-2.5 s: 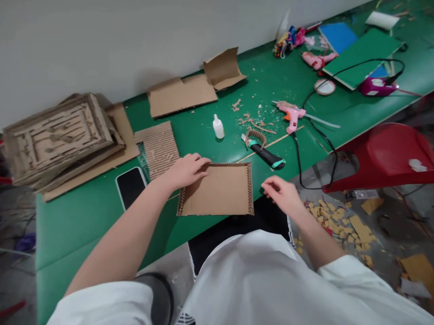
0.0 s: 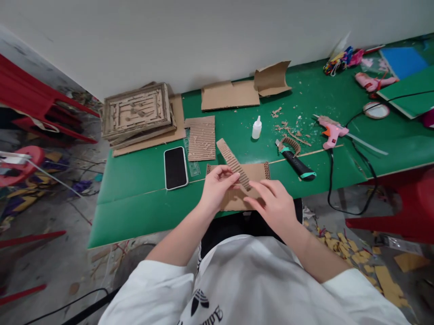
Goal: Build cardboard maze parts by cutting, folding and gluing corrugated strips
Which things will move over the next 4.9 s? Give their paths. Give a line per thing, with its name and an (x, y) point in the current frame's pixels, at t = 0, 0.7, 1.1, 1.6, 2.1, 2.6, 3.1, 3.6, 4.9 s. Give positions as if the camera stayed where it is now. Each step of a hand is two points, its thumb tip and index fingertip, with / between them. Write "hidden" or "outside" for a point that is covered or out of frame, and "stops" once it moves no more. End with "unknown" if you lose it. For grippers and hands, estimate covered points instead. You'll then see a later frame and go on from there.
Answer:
long corrugated cardboard strip: (233, 164) (242, 158) (239, 153) (236, 158) (237, 163) (234, 164) (226, 165) (226, 159) (210, 153)
left hand: (242, 175)/(232, 172) (227, 166)/(227, 166) (220, 163)/(220, 161) (213, 158)/(215, 158) (208, 164)/(216, 163) (215, 167)/(217, 166) (243, 218)/(240, 193) (243, 215)/(241, 193) (218, 155)/(214, 145)
right hand: (250, 195)/(250, 184) (261, 158)/(257, 157) (262, 151)/(260, 153) (258, 155)/(256, 157) (261, 160)/(258, 162) (247, 166)/(245, 160) (230, 165)/(231, 167) (231, 155)/(229, 158) (222, 149)/(220, 145)

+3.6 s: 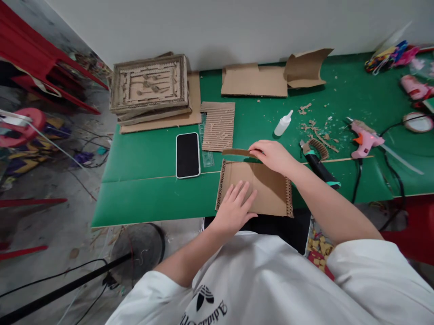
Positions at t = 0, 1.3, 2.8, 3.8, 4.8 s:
long corrugated cardboard strip: (245, 153) (242, 149) (269, 137) (261, 163) (253, 162)
left hand: (256, 215)/(256, 192) (251, 151)/(247, 139) (251, 155)/(245, 143) (250, 174)/(247, 168) (253, 189)/(256, 186)
right hand: (252, 151)/(248, 153) (257, 146)/(252, 140) (260, 154)/(256, 159) (257, 178)/(250, 178) (260, 189)/(254, 188)

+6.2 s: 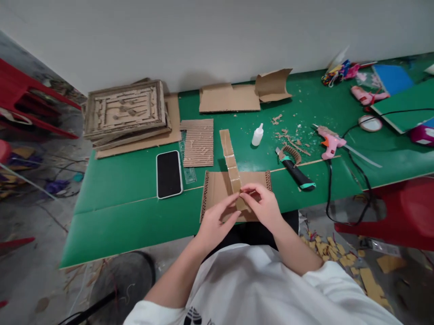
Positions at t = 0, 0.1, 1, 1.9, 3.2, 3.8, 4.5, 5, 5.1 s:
long corrugated cardboard strip: (232, 169) (235, 166) (228, 172) (242, 173) (243, 173) (236, 169) (219, 159) (201, 156) (199, 155)
thin brown paper liner strip: hidden hidden hidden hidden hidden (248, 165) (245, 157) (258, 150) (260, 148)
left hand: (238, 212)/(239, 195) (228, 203)/(222, 181) (222, 162)/(225, 154) (244, 181)/(244, 174) (238, 176)/(241, 174) (228, 171)/(230, 173) (207, 159)/(207, 163) (176, 154)/(178, 162) (168, 153)/(170, 161)
right hand: (242, 194)/(240, 191) (246, 194)/(244, 190) (258, 182)/(257, 178) (250, 174)/(241, 175) (247, 178)/(242, 182) (253, 170)/(249, 173) (257, 161)/(256, 162) (280, 150)/(279, 152) (285, 148)/(285, 150)

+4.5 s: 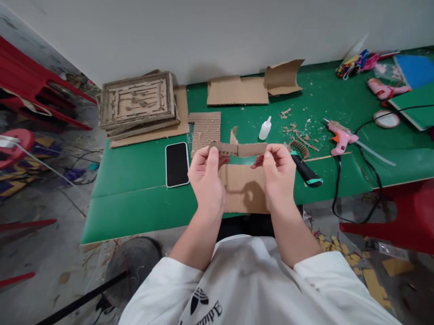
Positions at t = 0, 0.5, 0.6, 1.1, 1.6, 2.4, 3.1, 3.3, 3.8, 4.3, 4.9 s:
long corrugated cardboard strip: (227, 148) (210, 145) (209, 143) (183, 138) (155, 127) (235, 148) (236, 164) (237, 165) (241, 165) (244, 164) (262, 161)
thin brown paper liner strip: (253, 149) (265, 142) (267, 141) (283, 132) (335, 92) (312, 107) stops
left hand: (216, 147)/(216, 152) (187, 141)/(188, 151) (179, 140)/(181, 150) (143, 140)/(147, 149) (133, 125)/(133, 133) (218, 148)/(216, 138) (218, 162)/(226, 159) (221, 166)/(225, 162) (222, 167)/(225, 159) (242, 176)/(248, 174) (258, 160)/(255, 163)
right hand: (264, 152)/(264, 154) (288, 143)/(287, 144) (294, 140)/(294, 143) (338, 130)/(340, 130) (344, 98)/(340, 96) (253, 152)/(251, 153) (256, 164)/(248, 160) (256, 164)/(249, 157) (260, 167)/(254, 158) (270, 158)/(270, 161) (293, 162)/(291, 156)

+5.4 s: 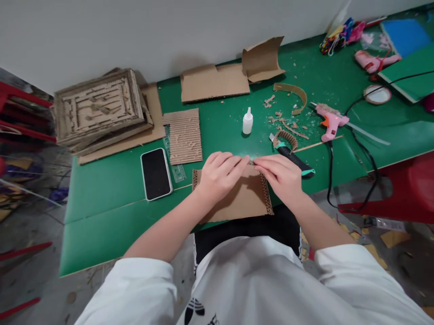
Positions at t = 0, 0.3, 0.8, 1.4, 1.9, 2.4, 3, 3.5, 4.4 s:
cardboard base panel with corrugated side edges: (235, 193) (235, 193) (235, 193) (235, 193) (235, 193) (231, 196) (224, 195) stops
long corrugated cardboard strip: (250, 168) (241, 164) (233, 156) (230, 166) (230, 168) (226, 169) (221, 169) stops
left hand: (241, 165)/(250, 158) (232, 166)/(235, 163) (208, 156)/(209, 158) (207, 169)/(210, 166) (205, 171)/(212, 164) (198, 182)/(190, 164) (179, 180)/(183, 178) (202, 189)/(205, 194) (191, 196)/(181, 187)
right hand: (257, 166)/(251, 164) (262, 158)/(258, 158) (259, 153)/(258, 154) (256, 164)/(252, 160) (254, 165)/(251, 167) (254, 168)/(249, 164) (259, 151)/(261, 155) (183, 196)/(170, 181) (219, 148)/(220, 145)

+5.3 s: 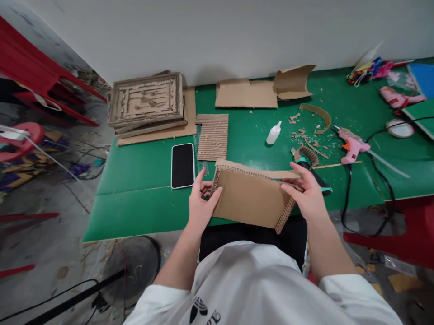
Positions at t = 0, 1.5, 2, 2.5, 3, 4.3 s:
cardboard base panel with corrugated side edges: (251, 198) (244, 181) (246, 182) (229, 184) stops
long corrugated cardboard strip: (258, 172) (241, 175) stops
small white glue bottle: (274, 134) (272, 134) (268, 135) (196, 157) (168, 159) (138, 168)
left hand: (219, 186)/(204, 168) (213, 189)/(205, 184) (215, 190)/(209, 184) (215, 188)/(212, 183) stops
right hand: (281, 184)/(287, 163) (266, 144)/(270, 132) (272, 153)/(267, 125) (194, 120)/(218, 149) (158, 150)/(174, 147) (129, 156)/(161, 179)

